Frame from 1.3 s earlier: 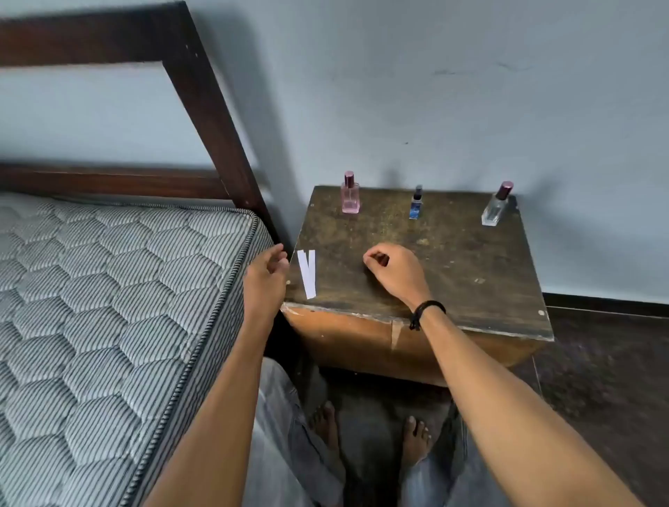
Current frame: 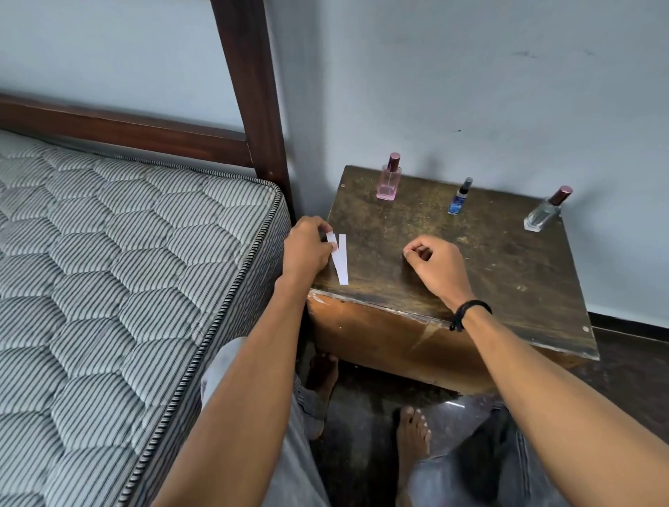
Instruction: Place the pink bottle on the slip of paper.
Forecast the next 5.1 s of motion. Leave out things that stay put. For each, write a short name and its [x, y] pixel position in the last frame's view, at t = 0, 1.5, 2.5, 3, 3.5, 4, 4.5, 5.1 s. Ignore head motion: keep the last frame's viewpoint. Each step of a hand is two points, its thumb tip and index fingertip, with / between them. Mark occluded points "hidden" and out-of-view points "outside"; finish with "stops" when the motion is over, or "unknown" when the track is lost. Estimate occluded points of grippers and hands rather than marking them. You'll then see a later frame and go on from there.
pink glass perfume bottle: [389, 184] [389, 184] [389, 184] [392, 180] [391, 187] [413, 209] [410, 216] [416, 216]
metallic pink bottle cap: [393, 162] [393, 162] [393, 162] [395, 162] [394, 164] [413, 178] [402, 168] [366, 194]
white paper strip: [337, 256] [386, 258] stops
left hand: [334, 246]/[328, 233] [375, 238]/[372, 235] [397, 183]/[368, 155] [403, 179]/[395, 164] [401, 169]/[395, 163] [423, 188]/[410, 187] [407, 171]/[401, 175] [374, 197]/[366, 192]
right hand: [408, 254]/[404, 255] [416, 211]/[413, 212] [440, 206]/[437, 209] [435, 207]/[430, 210] [430, 210]/[425, 210] [424, 195]/[412, 192] [420, 199]/[410, 201] [424, 200]/[421, 204]

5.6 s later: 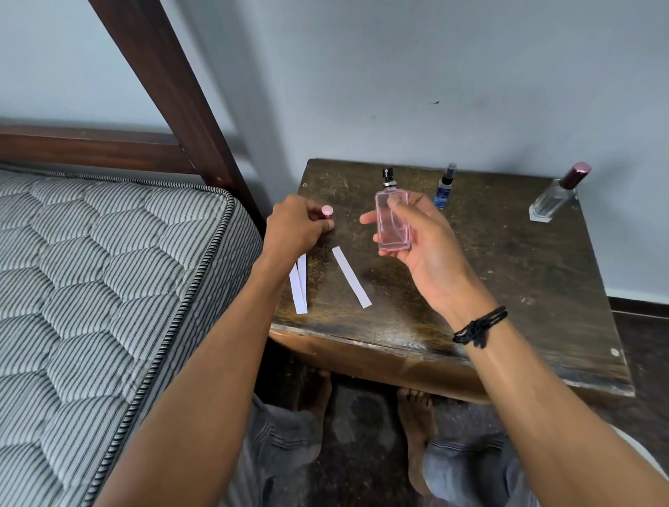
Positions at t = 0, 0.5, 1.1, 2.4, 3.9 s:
pink glass perfume bottle: [392, 220] [397, 220] [391, 233] [389, 256] [374, 265]
white paper strip: [351, 277] [351, 277] [354, 279] [354, 256] [349, 254]
left hand: [330, 221]/[325, 212] [320, 235]/[317, 231] [350, 263]/[333, 248] [330, 227]/[329, 228] [337, 237]/[335, 236]
right hand: [389, 201]/[384, 200] [392, 202]/[395, 202] [375, 222]/[389, 217] [370, 244]/[364, 218] [357, 266]/[357, 251]

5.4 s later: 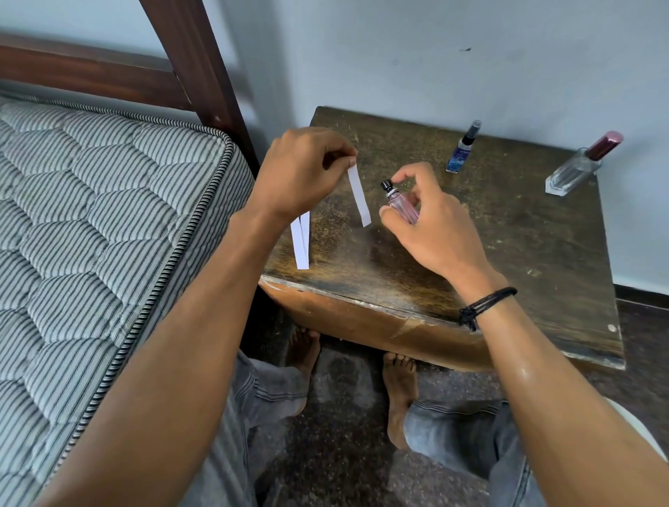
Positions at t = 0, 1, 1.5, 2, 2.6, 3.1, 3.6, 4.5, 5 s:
pink glass perfume bottle: [402, 207] [402, 209] [401, 211] [391, 218] [402, 217] [426, 204] [424, 199] [408, 195] [404, 199]
white paper strip: [359, 194] [362, 208] [363, 202] [367, 191] [361, 201] [361, 207] [363, 211] [367, 220] [367, 220]
left hand: [350, 154]/[352, 153] [357, 172]/[360, 170] [354, 163]/[358, 165] [362, 162]/[364, 161] [348, 166]/[349, 162] [350, 170]/[353, 167] [354, 177]/[357, 173] [354, 182]/[363, 166] [335, 170]/[338, 162]
right hand: [385, 206]/[396, 180] [384, 211]/[397, 189] [382, 213]/[394, 190] [373, 219]/[386, 198] [381, 222]/[392, 203] [407, 180]/[419, 168] [409, 183]/[421, 161] [404, 194]/[408, 168] [401, 200]/[406, 171]

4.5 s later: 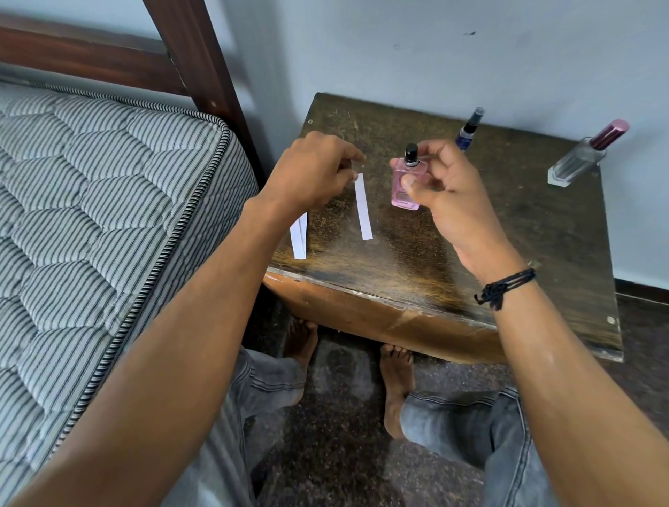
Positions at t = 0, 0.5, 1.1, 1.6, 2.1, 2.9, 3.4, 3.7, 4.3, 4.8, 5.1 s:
metallic pink bottle cap: hidden [327, 149] [312, 137] [345, 131] [409, 127] [418, 157] stops
left hand: [353, 170]/[362, 154] [334, 158]/[337, 150] [325, 140]/[322, 131] [344, 143]/[352, 117] [410, 148]/[416, 103] [411, 177]/[429, 134] [410, 177]/[426, 143] [410, 177]/[426, 143] [409, 178]/[416, 148] [409, 178]/[416, 156] [409, 185]/[412, 163]
right hand: [404, 183]/[408, 156] [401, 189]/[406, 159] [400, 188]/[404, 162] [403, 193]/[407, 164] [397, 196]/[407, 164] [393, 193]/[405, 165] [395, 194]/[407, 167] [394, 194]/[404, 169] [394, 196]/[407, 178] stops

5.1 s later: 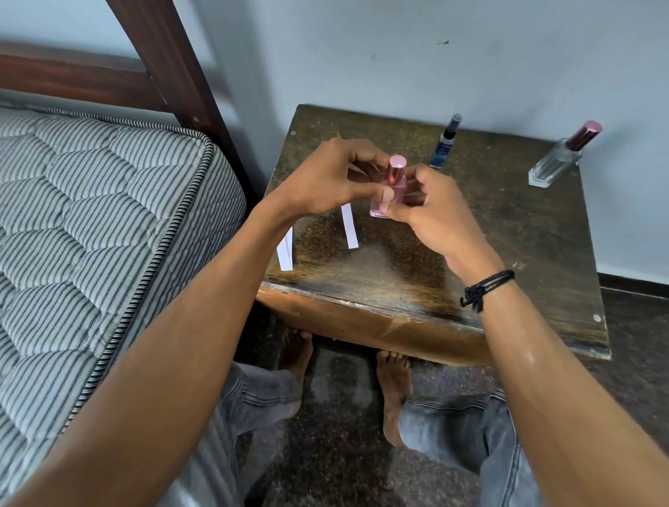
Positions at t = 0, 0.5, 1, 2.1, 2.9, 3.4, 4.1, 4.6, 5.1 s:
pink glass perfume bottle: [387, 199] [383, 194] [414, 188] stops
metallic pink bottle cap: [396, 169] [391, 164] [426, 161] stops
white paper strip: [348, 221] [348, 221] [348, 221] [349, 215] [325, 188] [320, 157] [313, 154] [324, 154] [327, 153]
left hand: [391, 193]/[394, 171] [385, 195]/[388, 169] [339, 167]/[342, 155] [343, 183]/[347, 176] [322, 149]/[331, 147] [315, 133]/[317, 125] [310, 116]/[311, 106] [321, 124]/[323, 115] [328, 131]/[331, 126]
right hand: [377, 206]/[389, 187] [373, 203]/[384, 185] [407, 203]/[413, 175] [398, 242]/[419, 243] [365, 229]/[384, 243] [329, 191]/[334, 175] [323, 189]/[322, 180] [330, 178]/[332, 172] [328, 177]/[324, 172]

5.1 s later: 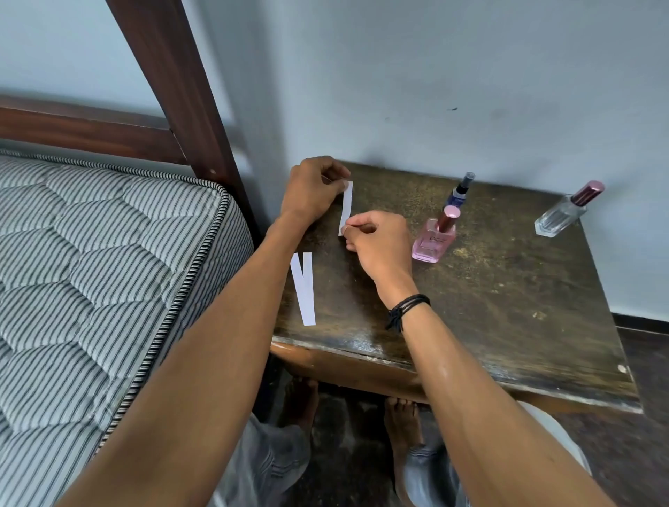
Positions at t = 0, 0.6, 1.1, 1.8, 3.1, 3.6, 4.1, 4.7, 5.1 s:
pink glass perfume bottle: [434, 241] [434, 241] [434, 241] [434, 241] [387, 202] [355, 173] stops
metallic pink bottle cap: [448, 217] [448, 217] [448, 217] [448, 217] [401, 179] [363, 148] [356, 150] stops
left hand: [343, 184]/[346, 179] [342, 189]/[348, 189] [324, 192]/[334, 191] [404, 253]/[401, 236] [366, 206]/[368, 196] [325, 192]/[343, 170] [325, 196]/[340, 174] stops
right hand: [346, 228]/[344, 225] [341, 227]/[337, 228] [352, 247]/[346, 254] [434, 276]/[441, 298] [381, 214]/[387, 202] [354, 184]/[359, 173] [354, 190]/[356, 174] [356, 196]/[357, 175] [355, 197]/[357, 172]

